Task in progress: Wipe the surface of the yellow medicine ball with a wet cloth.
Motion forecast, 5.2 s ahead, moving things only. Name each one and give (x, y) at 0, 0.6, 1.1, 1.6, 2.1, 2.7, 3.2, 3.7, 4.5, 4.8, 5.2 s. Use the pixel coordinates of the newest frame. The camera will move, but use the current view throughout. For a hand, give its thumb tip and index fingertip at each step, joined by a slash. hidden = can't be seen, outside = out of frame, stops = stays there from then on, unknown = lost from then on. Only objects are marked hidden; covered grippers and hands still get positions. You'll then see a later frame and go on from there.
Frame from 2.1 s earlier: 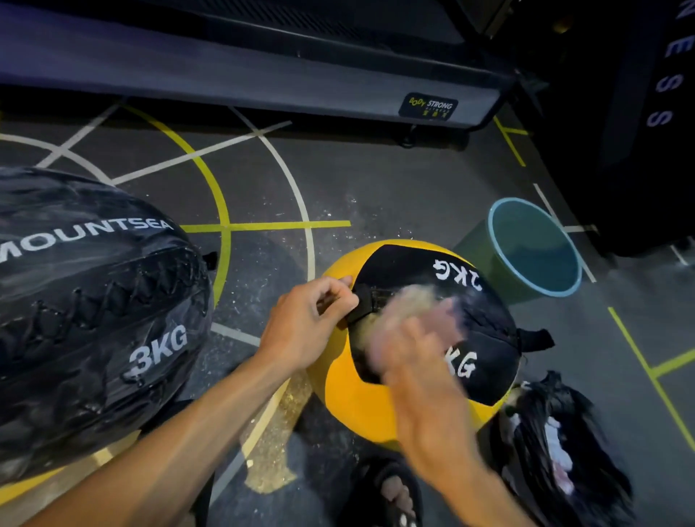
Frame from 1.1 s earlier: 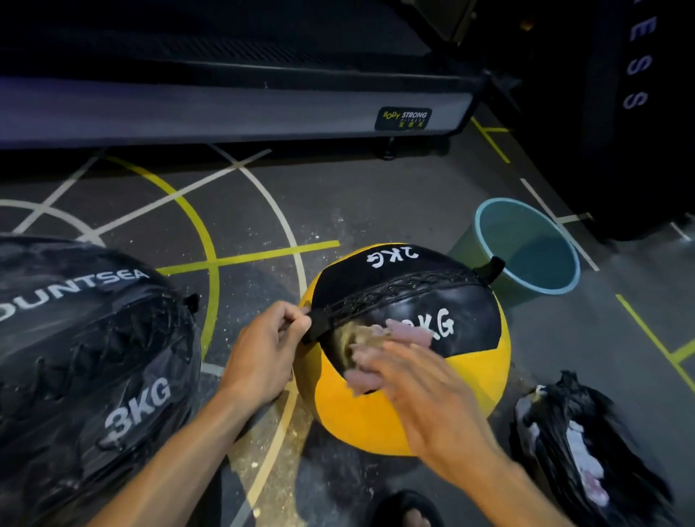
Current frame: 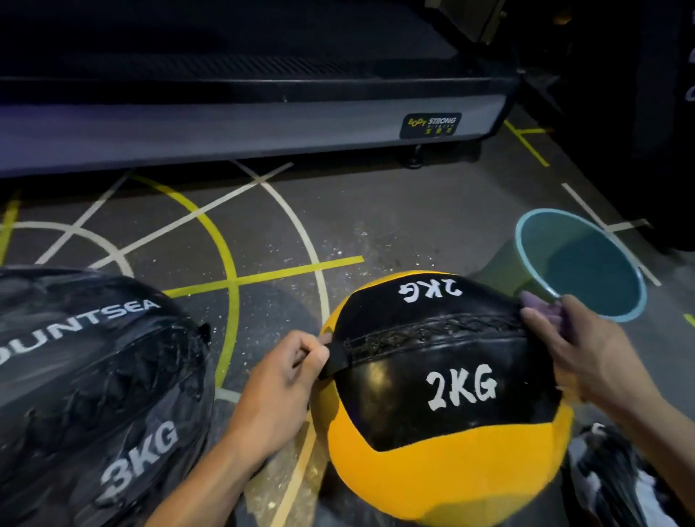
yellow and black 2KG medicine ball: (443, 397) (399, 230) (360, 296) (366, 330) (374, 362) (376, 357) (380, 356) (391, 357) (397, 353) (395, 349) (401, 343)
grey and purple cloth: (544, 312) (530, 176) (464, 262) (485, 352) (489, 314) (363, 368) (345, 408) (346, 345) (373, 333) (338, 333) (298, 313)
left hand: (324, 349)/(328, 363) (294, 160)/(294, 179) (267, 249)/(266, 274) (335, 333)/(325, 267) (347, 413)/(342, 345) (337, 399)/(330, 328) (358, 410)/(341, 310) (324, 387)/(313, 276) (352, 344)/(370, 308) (318, 328)/(332, 296) (288, 312)/(301, 264)
right hand: (526, 314)/(557, 335) (515, 165)/(530, 188) (454, 257)/(463, 273) (462, 354)/(476, 354) (483, 322)/(467, 306) (355, 427)/(328, 397) (361, 416)/(341, 411) (329, 400)/(307, 378) (436, 329)/(423, 291) (427, 327)/(422, 283) (445, 307)/(438, 269)

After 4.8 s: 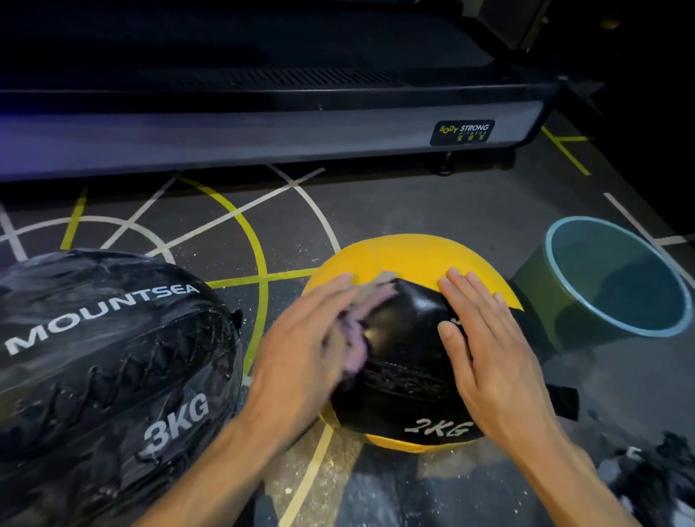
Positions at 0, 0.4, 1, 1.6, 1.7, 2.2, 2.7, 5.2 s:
yellow and black 2KG medicine ball: (414, 342) (419, 336) (411, 330) (419, 337) (423, 341) (402, 330) (403, 320) (409, 297)
grey and purple cloth: (359, 323) (323, 299) (361, 330) (408, 326) (394, 319) (375, 319) (406, 255) hidden
left hand: (341, 317)/(355, 288) (314, 299)/(328, 255) (365, 364)/(384, 346) (398, 361)/(435, 359) (351, 305)/(386, 298) (370, 313)/(399, 292) (396, 238)/(417, 226) unknown
right hand: (447, 322)/(444, 281) (465, 305)/(460, 268) (456, 290)/(452, 257) (455, 317)/(520, 275) (458, 335)/(522, 287) (508, 360)/(503, 338) (479, 375)/(490, 383) (487, 311)/(493, 286)

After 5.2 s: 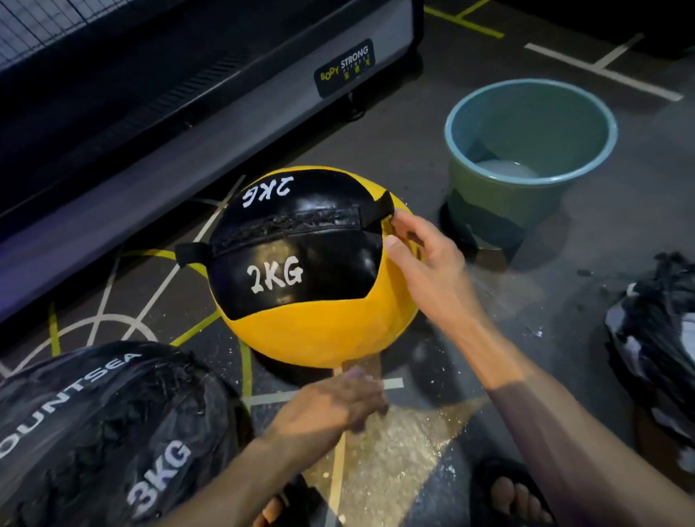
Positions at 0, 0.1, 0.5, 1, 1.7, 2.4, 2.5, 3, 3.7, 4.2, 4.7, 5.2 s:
yellow and black 2KG medicine ball: (313, 266) (315, 265) (320, 258) (320, 258) (320, 258) (320, 258) (320, 258) (320, 258) (320, 258) (320, 258) (316, 262) (297, 267)
grey and purple cloth: hidden (358, 354) (390, 323) (405, 320) (401, 281) (397, 310) (393, 289) (438, 311) (430, 271) (416, 300) (489, 258) (412, 223)
right hand: (390, 240)/(390, 213) (390, 251)/(389, 218) (425, 291)/(424, 285) (415, 320)/(408, 296) (483, 299)/(475, 297) (400, 286)/(395, 294) (417, 269)/(410, 277) (450, 245)/(434, 231) (461, 270)/(458, 236) (447, 305)/(448, 306) (497, 257)/(482, 247) (391, 230)/(398, 207)

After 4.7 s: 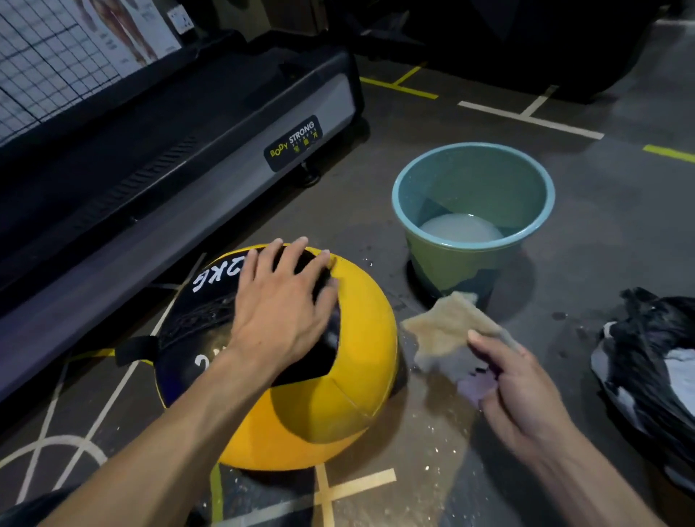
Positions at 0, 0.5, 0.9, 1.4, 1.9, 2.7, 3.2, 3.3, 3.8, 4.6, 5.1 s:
yellow and black 2KG medicine ball: (276, 356) (254, 367) (249, 391) (240, 415) (247, 421) (255, 421) (264, 424) (276, 426) (281, 419) (284, 374) (309, 334)
grey and purple cloth: (456, 337) (370, 306) (295, 344) (248, 333) (346, 341) (371, 401) (305, 309) (327, 305) (203, 302) (389, 303) (352, 261)
left hand: (337, 279)/(323, 254) (252, 300)/(266, 277) (247, 378)/(250, 330) (232, 442)/(234, 388) (172, 450)/(205, 419) (168, 437)/(207, 443) (194, 447)/(232, 444) (220, 456)/(259, 446) (288, 438)/(312, 406) (321, 286)/(314, 301) (220, 291)/(224, 266)
right hand: (463, 337)/(446, 323) (347, 320)/(354, 288) (293, 374)/(263, 338) (262, 360)/(235, 323) (339, 340)/(335, 320) (364, 368)/(340, 383) (302, 312)/(289, 292) (313, 301)/(310, 307) (205, 314)/(185, 311) (390, 278)/(396, 263) (359, 283)/(351, 250)

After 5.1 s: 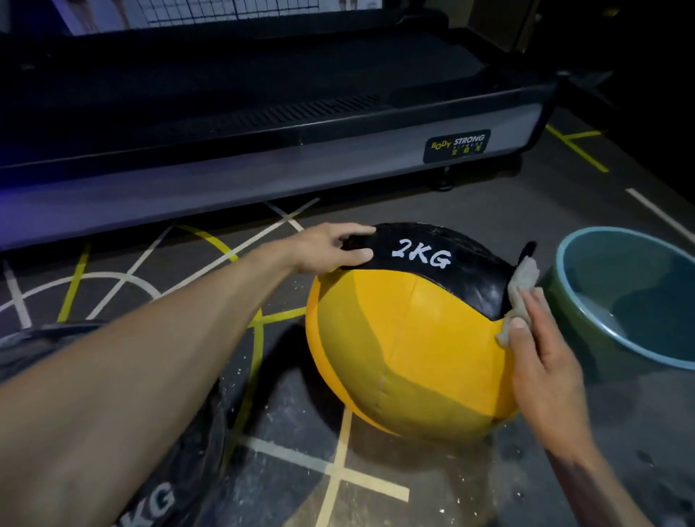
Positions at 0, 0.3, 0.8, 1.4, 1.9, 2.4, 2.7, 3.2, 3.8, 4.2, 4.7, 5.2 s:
yellow and black 2KG medicine ball: (421, 331) (440, 347) (440, 349) (445, 356) (444, 349) (440, 325) (437, 322) (440, 324) (433, 316) (432, 315) (439, 313) (438, 320)
grey and purple cloth: (520, 296) (390, 271) (377, 272) (376, 293) (381, 332) (451, 249) (400, 326) (337, 336) (433, 291) (491, 416) (385, 406) (403, 434)
left hand: (373, 250)/(378, 229) (358, 262)/(370, 272) (349, 287)/(359, 280) (341, 278)/(349, 264) (340, 272)/(352, 269) (391, 263)/(394, 239) (392, 263)/(395, 239) (387, 265)/(390, 241) (376, 264)/(382, 239) (377, 264)/(381, 240) (379, 265)/(384, 238) (378, 274)/(380, 246)
right hand: (517, 320)/(524, 284) (354, 316)/(351, 294) (361, 320)/(350, 298) (390, 349)/(359, 327) (379, 381)/(354, 362) (440, 253)/(437, 235) (387, 395)/(374, 343) (333, 394)/(319, 349) (403, 338)/(414, 292) (511, 400)/(474, 405) (419, 399)/(396, 384) (446, 422)/(418, 412)

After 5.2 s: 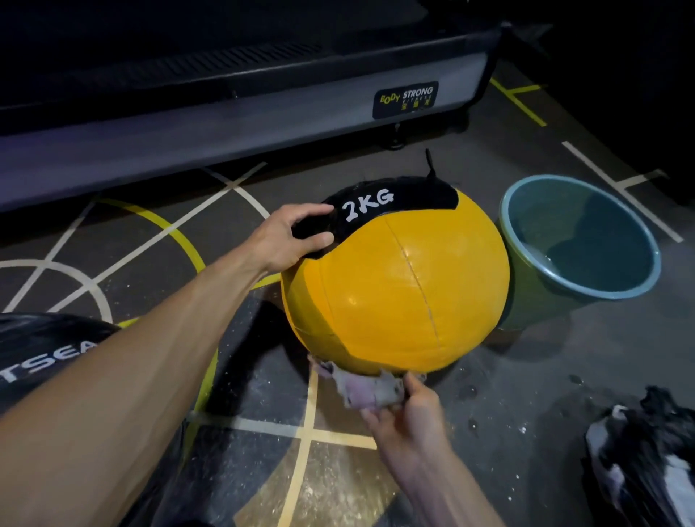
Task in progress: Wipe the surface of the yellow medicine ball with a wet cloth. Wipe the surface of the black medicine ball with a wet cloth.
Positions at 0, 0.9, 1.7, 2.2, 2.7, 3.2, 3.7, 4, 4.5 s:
yellow and black 2KG medicine ball: (395, 276) (400, 297) (372, 253) (240, 176) (226, 180) (226, 198) stops
grey and purple cloth: (367, 388) (431, 177) (473, 152) (327, 146) (308, 180) outside hidden hidden hidden
left hand: (332, 234)/(332, 204) (328, 281)/(331, 244) (246, 172)/(235, 208) (174, 174)/(152, 169) (149, 190)/(142, 133) unknown
right hand: (407, 371)/(381, 366) (430, 175)/(436, 186) (453, 145)/(460, 165) (326, 132)/(322, 138) (313, 155)/(300, 176) (15, 199)/outside unknown

